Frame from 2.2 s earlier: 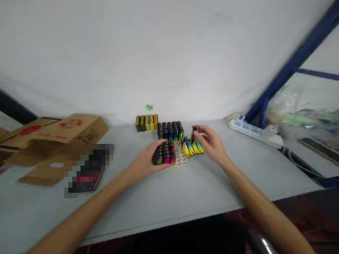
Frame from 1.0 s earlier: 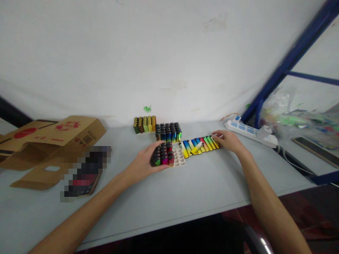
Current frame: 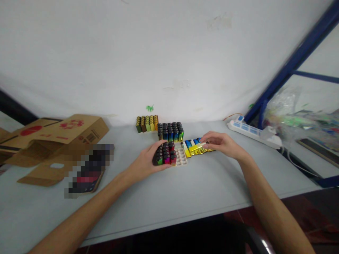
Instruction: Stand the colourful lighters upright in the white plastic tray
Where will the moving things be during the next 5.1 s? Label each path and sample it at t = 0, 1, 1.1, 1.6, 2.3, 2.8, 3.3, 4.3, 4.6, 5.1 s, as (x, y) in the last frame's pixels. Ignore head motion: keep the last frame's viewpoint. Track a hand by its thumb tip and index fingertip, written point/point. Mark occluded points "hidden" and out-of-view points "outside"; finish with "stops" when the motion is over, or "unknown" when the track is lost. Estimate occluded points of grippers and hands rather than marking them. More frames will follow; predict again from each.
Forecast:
white and gold lighter: (197, 147) (191, 169) stops
right hand: (204, 147)/(202, 143) (194, 178)/(201, 165) (192, 183)/(201, 167) (193, 188)/(198, 175) (185, 173)/(189, 164) (172, 167)/(170, 141) (171, 167)/(170, 145) (172, 166)/(170, 144) (173, 166)/(170, 142) (173, 163)/(171, 141)

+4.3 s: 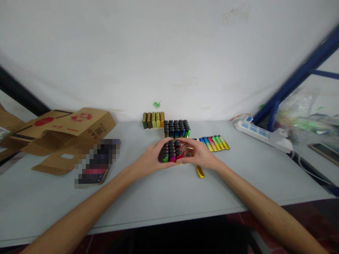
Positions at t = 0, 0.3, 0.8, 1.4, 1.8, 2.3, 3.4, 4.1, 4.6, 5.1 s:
bunch of pink and red lighters: (179, 150) (179, 149) (180, 147) (182, 149) (192, 143) (210, 162) (206, 167) stops
right hand: (177, 163)/(175, 141) (178, 163)/(176, 139) (179, 161)/(178, 138) (181, 156)/(178, 143) (192, 147)/(190, 136) (207, 162)/(203, 159) (209, 177)/(215, 172) (209, 177)/(207, 174) (180, 159)/(176, 144) (176, 158)/(175, 146)

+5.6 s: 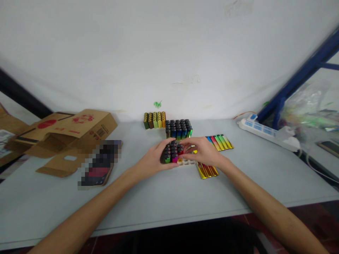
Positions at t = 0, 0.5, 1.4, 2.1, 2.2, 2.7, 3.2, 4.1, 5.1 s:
bunch of red and gold lighters: (180, 149) (185, 145) (223, 166) (222, 167) (222, 167) (222, 167) (219, 165) stops
right hand: (179, 158)/(178, 147) (185, 151)/(183, 142) (216, 164)/(218, 163) (227, 162)/(225, 162) (227, 161)/(226, 161) (225, 181)/(219, 167) (224, 175)/(217, 166) (221, 169)/(214, 159) (172, 163)/(170, 138)

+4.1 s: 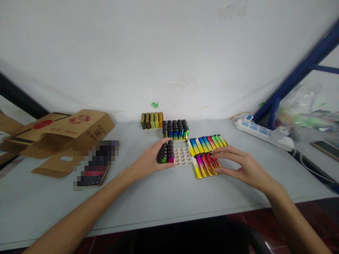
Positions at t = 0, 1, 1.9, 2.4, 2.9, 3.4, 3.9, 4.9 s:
bunch of magenta and green lighters: hidden (170, 148) (211, 146) (231, 162) (229, 162) (228, 164) (225, 162) (224, 161)
right hand: (217, 169)/(210, 159) (169, 163)/(167, 139) (210, 148)/(207, 140) (224, 159)/(222, 155) (224, 157)/(225, 153) (231, 170)/(229, 161) (232, 175)/(225, 166) (231, 172)/(223, 165)

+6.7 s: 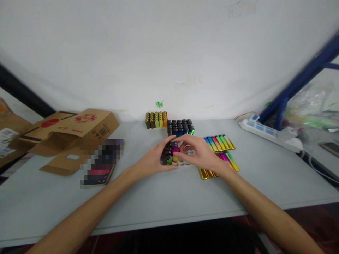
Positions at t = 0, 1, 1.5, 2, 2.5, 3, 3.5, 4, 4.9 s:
bunch of magenta and gold lighters: (175, 150) (209, 135) (246, 158) (241, 161) stops
red and gold lighter: hidden (175, 152) (175, 152) (175, 152) (175, 152) (175, 152) (175, 152) (212, 136) (200, 149)
right hand: (175, 155)/(173, 144) (211, 139)/(211, 129) (240, 155)/(241, 157) (238, 157)/(237, 155) (246, 175)/(241, 160) (245, 170)/(241, 158) (178, 156)/(175, 149) (209, 129)/(205, 129) (198, 149)/(198, 149)

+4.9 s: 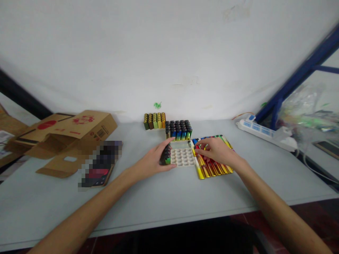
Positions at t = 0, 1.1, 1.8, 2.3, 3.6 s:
left hand: (175, 166)/(174, 138) (175, 168)/(170, 133) (175, 167)/(172, 135) (175, 167)/(172, 135) (175, 168)/(169, 132)
right hand: (196, 149)/(196, 150) (182, 150)/(183, 143) (196, 151)/(196, 148) (194, 145)/(194, 141) (165, 162)/(170, 154)

